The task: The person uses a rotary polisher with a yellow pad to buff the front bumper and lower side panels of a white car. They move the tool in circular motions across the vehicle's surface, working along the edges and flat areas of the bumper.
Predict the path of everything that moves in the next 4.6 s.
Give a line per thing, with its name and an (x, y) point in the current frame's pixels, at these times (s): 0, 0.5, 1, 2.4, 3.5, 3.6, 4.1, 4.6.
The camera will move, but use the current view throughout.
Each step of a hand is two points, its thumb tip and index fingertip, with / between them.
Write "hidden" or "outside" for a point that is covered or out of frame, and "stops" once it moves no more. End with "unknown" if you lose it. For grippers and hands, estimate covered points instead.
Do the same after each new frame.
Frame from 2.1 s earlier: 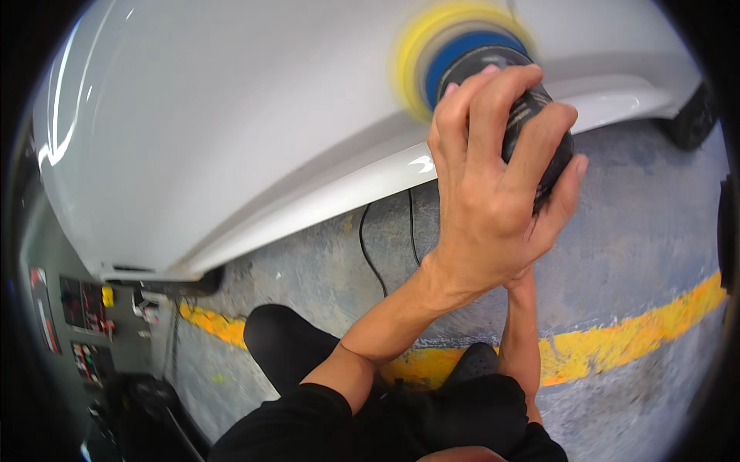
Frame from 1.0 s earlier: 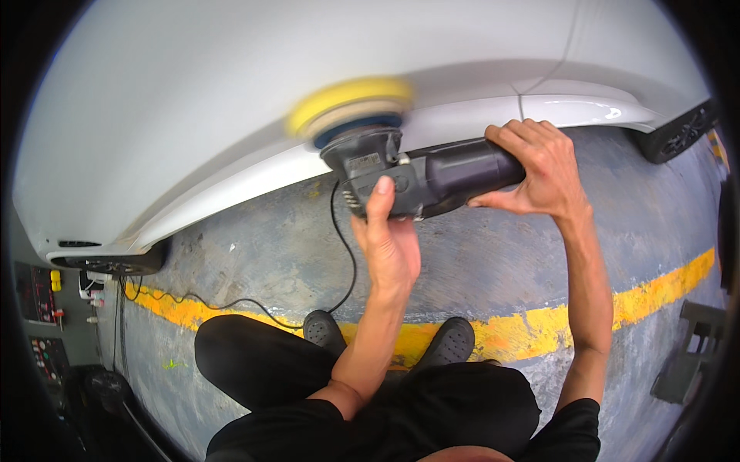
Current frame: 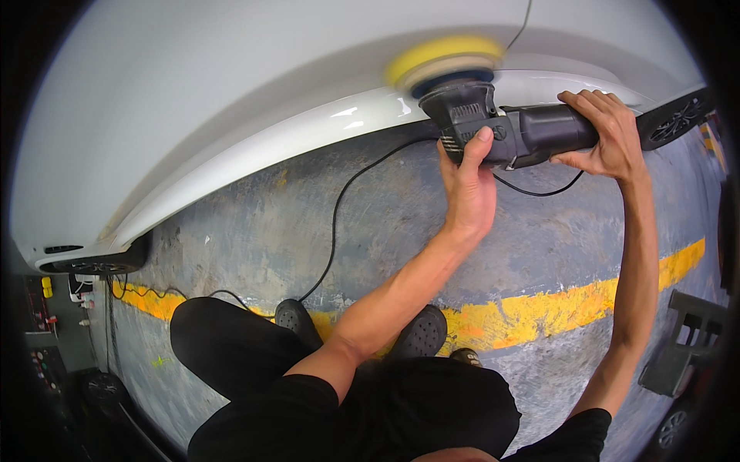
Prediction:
black rotary polisher with yellow pad: (486, 122) (428, 134) (355, 159) (212, 214) (380, 144) (400, 137) (476, 119) (506, 67)
left hand: (479, 130)/(476, 117) (408, 143)/(418, 124) (327, 170)/(345, 149) (189, 226)/(206, 200) (354, 160)/(367, 137) (378, 152)/(385, 132) (490, 138)/(459, 122) (565, 180)/(467, 64)
right hand: (556, 160)/(567, 96) (512, 166)/(526, 96) (433, 186)/(452, 110) (268, 232)/(262, 178) (467, 182)/(474, 104) (483, 178)/(490, 102) (538, 172)/(554, 112) (535, 192)/(507, 135)

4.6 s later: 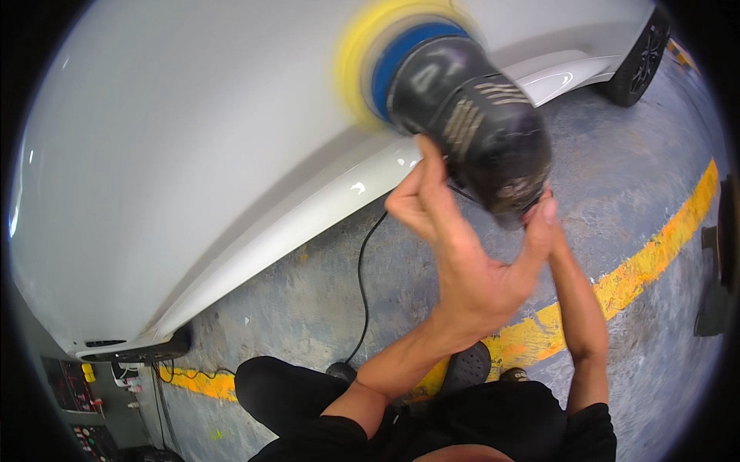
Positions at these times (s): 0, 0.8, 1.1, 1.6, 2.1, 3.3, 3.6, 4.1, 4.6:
black rotary polisher with yellow pad: (462, 110) (416, 139) (315, 203) (220, 281) (219, 301) (200, 322) (218, 307) (266, 272) (309, 268)
left hand: (542, 208)/(417, 139) (491, 214)/(333, 169) (374, 258)/(245, 262) (223, 320)/(207, 317) (208, 332)/(221, 309) (196, 339)/(202, 318) (211, 330)/(221, 305) (252, 307)/(266, 287) (299, 281)/(296, 288)
right hand: (527, 217)/(491, 165) (452, 241)/(448, 204) (376, 278)/(376, 238) (300, 328)/(289, 271) (275, 322)/(243, 280) (233, 337)/(216, 306) (259, 324)/(240, 290) (331, 296)/(309, 248) (374, 298)/(377, 258)

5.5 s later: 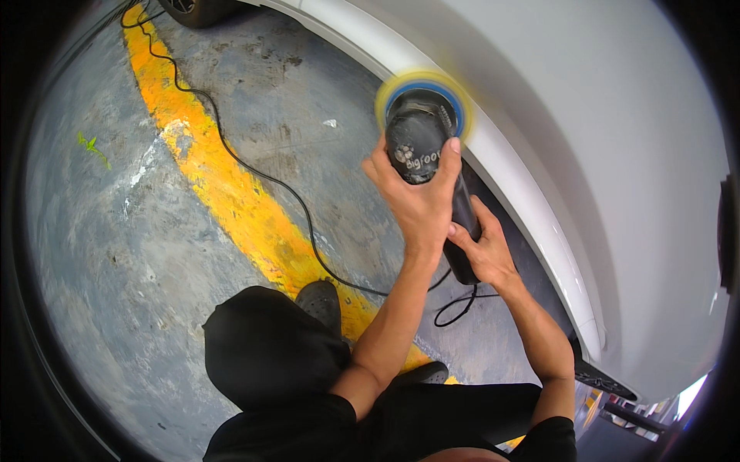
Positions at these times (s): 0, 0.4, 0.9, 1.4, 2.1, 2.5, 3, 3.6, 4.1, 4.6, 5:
black rotary polisher with yellow pad: (423, 144) (330, 69) (344, 83) (479, 219) (542, 302) (555, 321) (555, 322) (557, 332) stops
left hand: (454, 139)/(397, 131) (323, 47)/(303, 58) (326, 59)/(319, 68) (493, 220)/(462, 202) (554, 325)/(549, 292) (559, 345)/(568, 308) (558, 349)/(568, 312) (544, 365)/(546, 341) (547, 368)/(549, 347) stops
right hand: (439, 226)/(453, 211) (342, 138)/(376, 131) (354, 150)/(389, 142) (475, 286)/(485, 266) (514, 339)/(505, 327) (524, 349)/(518, 331) (521, 350)/(516, 332) (531, 359)/(519, 345) (536, 362)/(525, 349) stops

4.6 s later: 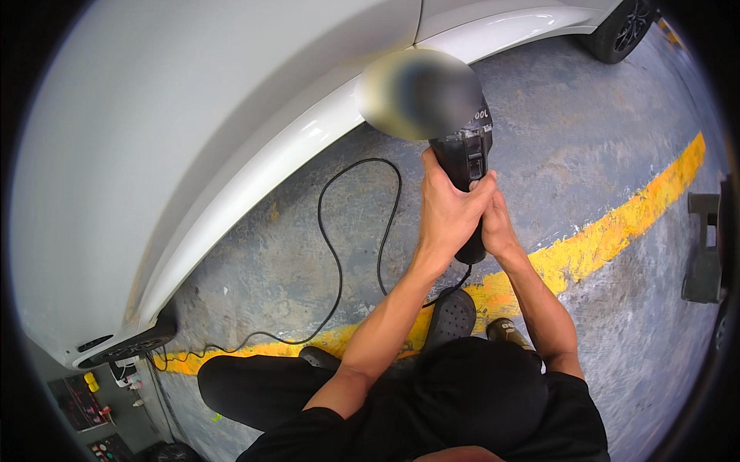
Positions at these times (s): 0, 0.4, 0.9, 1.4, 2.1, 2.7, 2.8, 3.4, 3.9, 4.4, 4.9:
black rotary polisher with yellow pad: (445, 127) (426, 139) (384, 161) (427, 140) (273, 238) (218, 280) (216, 283) (179, 309) (192, 309) (221, 285) (278, 249)
left hand: (488, 172)/(455, 153) (477, 175)/(441, 162) (447, 194)/(422, 182) (467, 187)/(427, 171) (289, 238)/(243, 246) (214, 281)/(210, 295) (211, 284)/(209, 297) (179, 321)/(184, 309) (198, 323)/(194, 301) (221, 304)/(219, 278) (268, 268)/(272, 232)
right hand: (475, 192)/(459, 188) (458, 199)/(449, 193) (433, 216)/(433, 213) (448, 205)/(438, 207) (328, 275)/(346, 253) (255, 296)/(260, 263) (251, 298)/(255, 264) (200, 319)/(190, 289) (210, 317)/(194, 294) (248, 300)/(226, 272) (331, 257)/(299, 225)

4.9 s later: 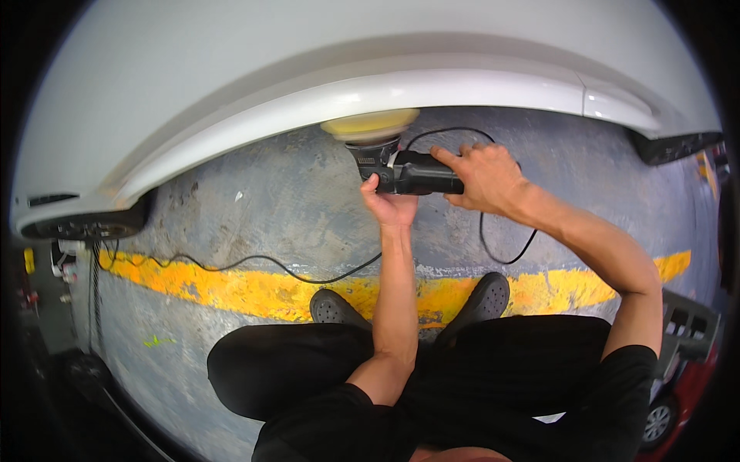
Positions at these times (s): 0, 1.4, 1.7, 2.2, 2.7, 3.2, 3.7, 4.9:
black rotary polisher with yellow pad: (393, 162) (548, 141) (541, 142) (515, 139) (511, 139) (507, 139) (474, 142) (415, 139)
left hand: (371, 176)/(383, 145) (547, 158)/(550, 140) (541, 158)/(542, 139) (510, 151)/(513, 136) (510, 149)/(512, 138) (502, 148)/(505, 139) (468, 146)/(474, 142) (411, 146)/(420, 147)
right hand: (453, 194)/(438, 150) (581, 174)/(578, 147) (575, 173)/(571, 144) (554, 166)/(545, 143) (547, 163)/(542, 139) (546, 162)/(540, 143) (520, 162)/(513, 138) (456, 172)/(457, 140)

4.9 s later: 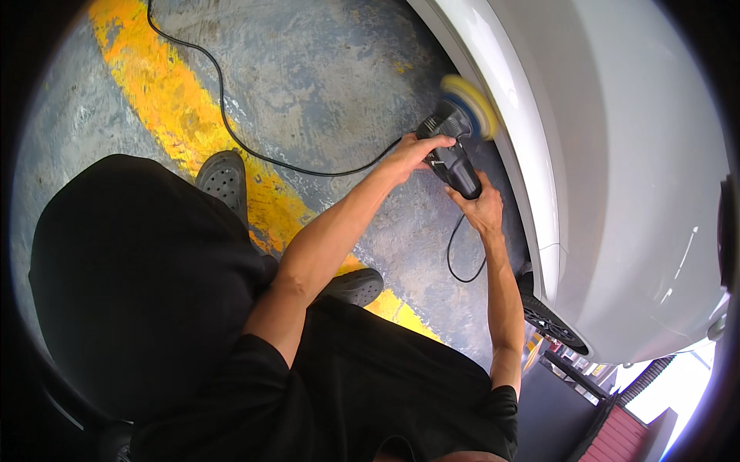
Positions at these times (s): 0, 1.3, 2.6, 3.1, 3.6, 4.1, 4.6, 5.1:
black rotary polisher with yellow pad: (453, 136) (395, 58) outside outside outside outside outside outside
left hand: (453, 141)/(445, 141) (394, 58)/(387, 65) outside outside outside outside outside outside
right hand: (446, 191)/(470, 172) (387, 117)/(421, 104) outside outside outside outside outside outside

